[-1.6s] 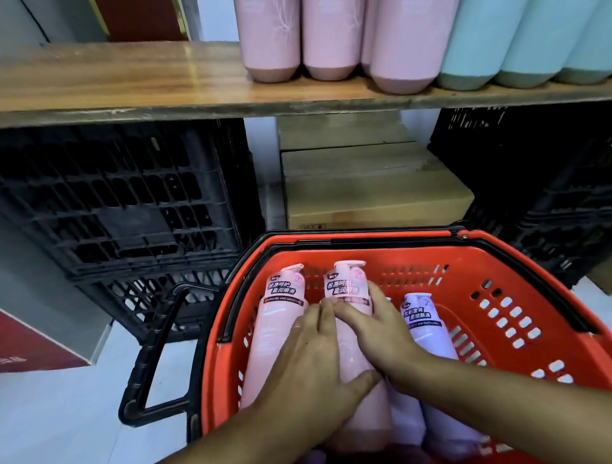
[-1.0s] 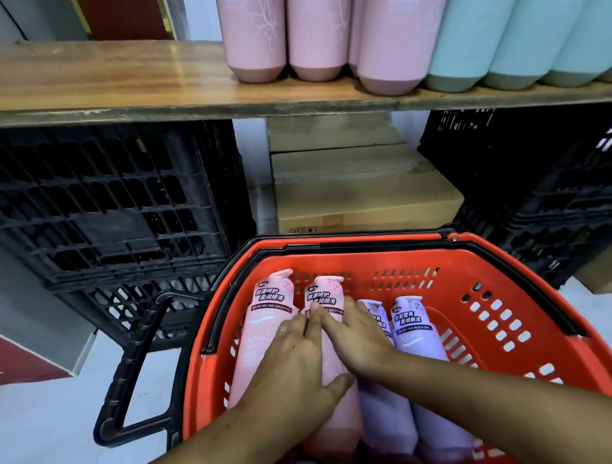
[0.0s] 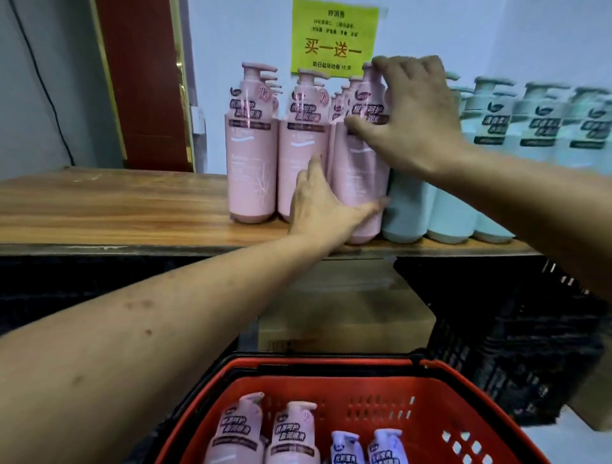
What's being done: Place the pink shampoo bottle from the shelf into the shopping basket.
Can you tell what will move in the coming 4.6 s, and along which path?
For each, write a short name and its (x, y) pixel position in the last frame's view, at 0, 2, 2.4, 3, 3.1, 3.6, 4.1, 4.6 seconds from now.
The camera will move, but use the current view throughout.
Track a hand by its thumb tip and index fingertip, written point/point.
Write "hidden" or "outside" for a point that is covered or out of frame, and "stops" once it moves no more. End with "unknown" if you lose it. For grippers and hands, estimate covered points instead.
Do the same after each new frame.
pink shampoo pump bottle: (361, 167) outside outside (347, 458) stops
pink shampoo pump bottle: (251, 153) (251, 153) (251, 153) (251, 153) (256, 148) (258, 154) (301, 195) (406, 382)
left hand: (388, 201)/(319, 153) outside outside/(348, 444) (271, 183)/(219, 156) (281, 194)/(240, 171) (283, 217)/(257, 179) (330, 268)/(290, 232) outside/(380, 356)
right hand: (348, 114)/(375, 64) (331, 443)/(341, 407) (349, 395)/(352, 382) (271, 202)/(276, 185) (270, 204)/(279, 184) (224, 153)/(272, 121) (262, 169)/(313, 143) (371, 331)/(393, 323)

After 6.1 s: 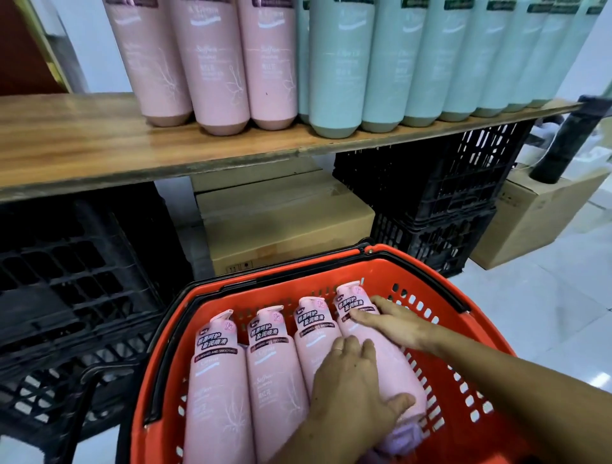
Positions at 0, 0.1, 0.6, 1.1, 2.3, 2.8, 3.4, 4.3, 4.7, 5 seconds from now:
pink shampoo pump bottle: (384, 359) (382, 356) (351, 291) stops
pink shampoo pump bottle: (212, 59) (212, 59) (212, 59) (212, 33) (226, 354) (242, 374) (259, 372) (243, 299) stops
pink shampoo pump bottle: (271, 57) (271, 57) (271, 57) (271, 57) (271, 57) (271, 57) (271, 57) (271, 57) (268, 30) (266, 31)
left hand: (410, 388)/(366, 325) (398, 378)/(367, 326) (225, 92)/(199, 81) (248, 111)/(199, 68) (235, 404)/(174, 297) (245, 406)/(184, 323) (255, 395)/(207, 320) (242, 80)/(238, 90) (290, 76)/(246, 35) (288, 90)/(253, 64)
right hand: (348, 305)/(356, 305) (357, 293)/(358, 307) (304, 182)/(312, 202) (227, 78)/(242, 66) (197, 286)/(214, 296) (205, 312)/(224, 317) (223, 310)/(245, 311) (249, 84)/(275, 61) (261, 115)/(282, 51) (262, 122)/(285, 45)

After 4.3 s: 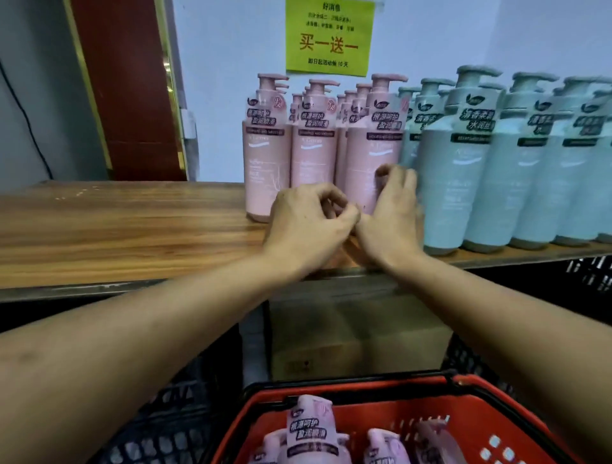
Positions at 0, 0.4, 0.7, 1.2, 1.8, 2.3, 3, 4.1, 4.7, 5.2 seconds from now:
pink shampoo pump bottle: (312, 435) (312, 435) (312, 435) (312, 435) (312, 435) (312, 435) (312, 435) outside outside outside
pink shampoo pump bottle: (374, 153) (375, 153) (373, 154) (359, 170) (403, 462) outside outside outside stops
left hand: (354, 203)/(348, 211) (391, 194)/(350, 156) (385, 204)/(353, 179) (375, 243)/(341, 188) outside/(379, 353) outside/(380, 443) outside/(376, 441) outside/(308, 455) outside/(347, 413) outside
right hand: (351, 199)/(377, 180) (356, 226)/(386, 173) (357, 231)/(389, 169) (345, 130)/(386, 101) (370, 341)/(381, 345) (367, 424)/(372, 429) (357, 441)/(375, 442) (302, 447)/(320, 446) (393, 456)/(387, 395) (434, 452)/(421, 439)

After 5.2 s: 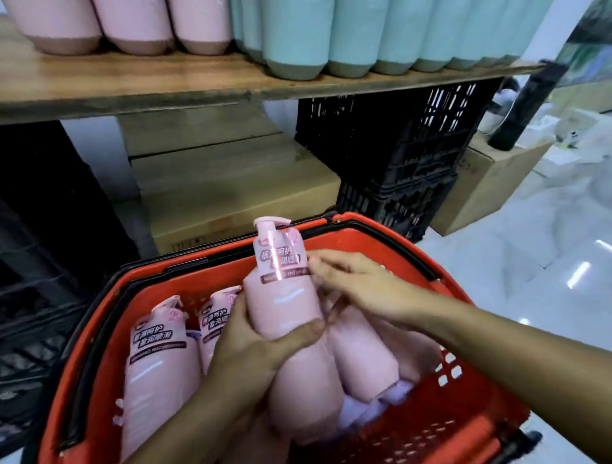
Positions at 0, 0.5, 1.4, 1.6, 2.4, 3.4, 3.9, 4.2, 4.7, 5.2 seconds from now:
pink shampoo pump bottle: (411, 346) (398, 331) (388, 319) (392, 330) (399, 339) (394, 332) (414, 372) stops
pink shampoo pump bottle: (294, 335) (284, 336) (284, 338) (285, 334) (280, 333) (278, 335) (280, 338) (312, 326) (365, 296) (374, 308)
left hand: (333, 334)/(289, 287) (308, 324)/(273, 293) (307, 326)/(272, 293) (312, 322)/(272, 289) (316, 326)/(272, 285) (315, 323)/(275, 286) (317, 325)/(277, 287) (354, 350)/(286, 278) (294, 350)/(286, 302) (282, 357)/(278, 312)
right hand: (303, 267)/(296, 265) (377, 336)/(362, 268) (353, 302)/(368, 279) (354, 304)/(372, 292) (366, 336)/(348, 278) (380, 324)/(375, 283) (328, 263)/(328, 273) (278, 319)/(299, 276) (328, 300)/(360, 244) (331, 285)/(367, 256)

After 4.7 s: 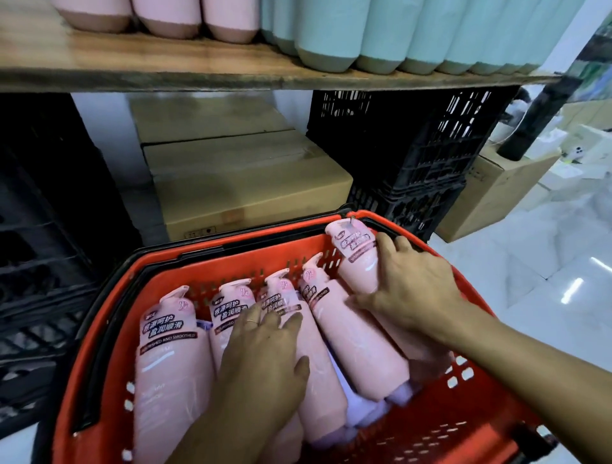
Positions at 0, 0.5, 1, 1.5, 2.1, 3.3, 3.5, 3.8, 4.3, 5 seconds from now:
pink shampoo pump bottle: (387, 292) (395, 303) (398, 303) (413, 339) stops
pink shampoo pump bottle: (94, 14) (94, 14) (94, 14) (94, 14) (94, 14) outside (128, 180) (209, 313) (328, 333) (327, 333)
left hand: (309, 343)/(301, 296) (296, 350)/(292, 305) (297, 345)/(291, 306) (256, 274)/(256, 259) outside (226, 107)/(138, 47) (242, 264)/(184, 214) (276, 333)/(237, 294) (363, 334)/(305, 305) (354, 337)/(277, 278)
right hand: (343, 296)/(376, 242) (346, 281)/(382, 255) (350, 289)/(380, 256) (277, 59)/(289, 74) outside outside (124, 93)/(162, 105) (144, 259)/(185, 235) (289, 299)/(295, 288) (299, 305)/(302, 289)

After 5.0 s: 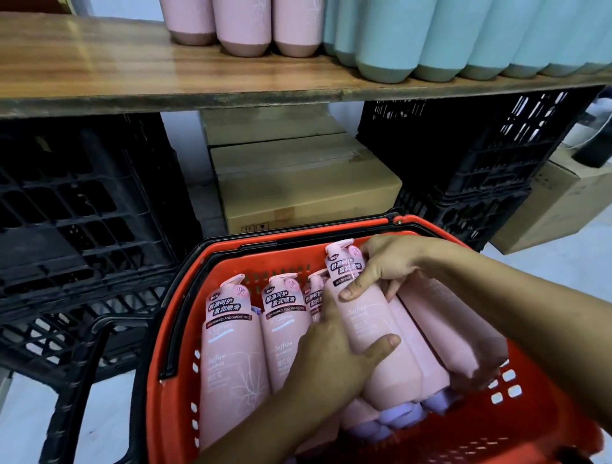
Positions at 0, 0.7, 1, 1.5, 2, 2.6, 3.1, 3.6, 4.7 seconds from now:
pink shampoo pump bottle: (371, 327) (353, 336) stops
pink shampoo pump bottle: (243, 26) (243, 26) outside outside (244, 34) (287, 315) (286, 350) (288, 353) (272, 243)
left hand: (395, 335)/(324, 274) outside (264, 16)/outside (299, 36)/outside (316, 148)/(257, 97) (325, 351)/(255, 294) (317, 376)/(236, 292) (293, 332)/(239, 270) outside
right hand: (343, 301)/(347, 286) (268, 27)/(277, 45) (265, 8)/(267, 16) outside outside (260, 246)/(270, 257) (269, 272)/(281, 311) (256, 276)/(267, 309) (290, 44)/(293, 61)

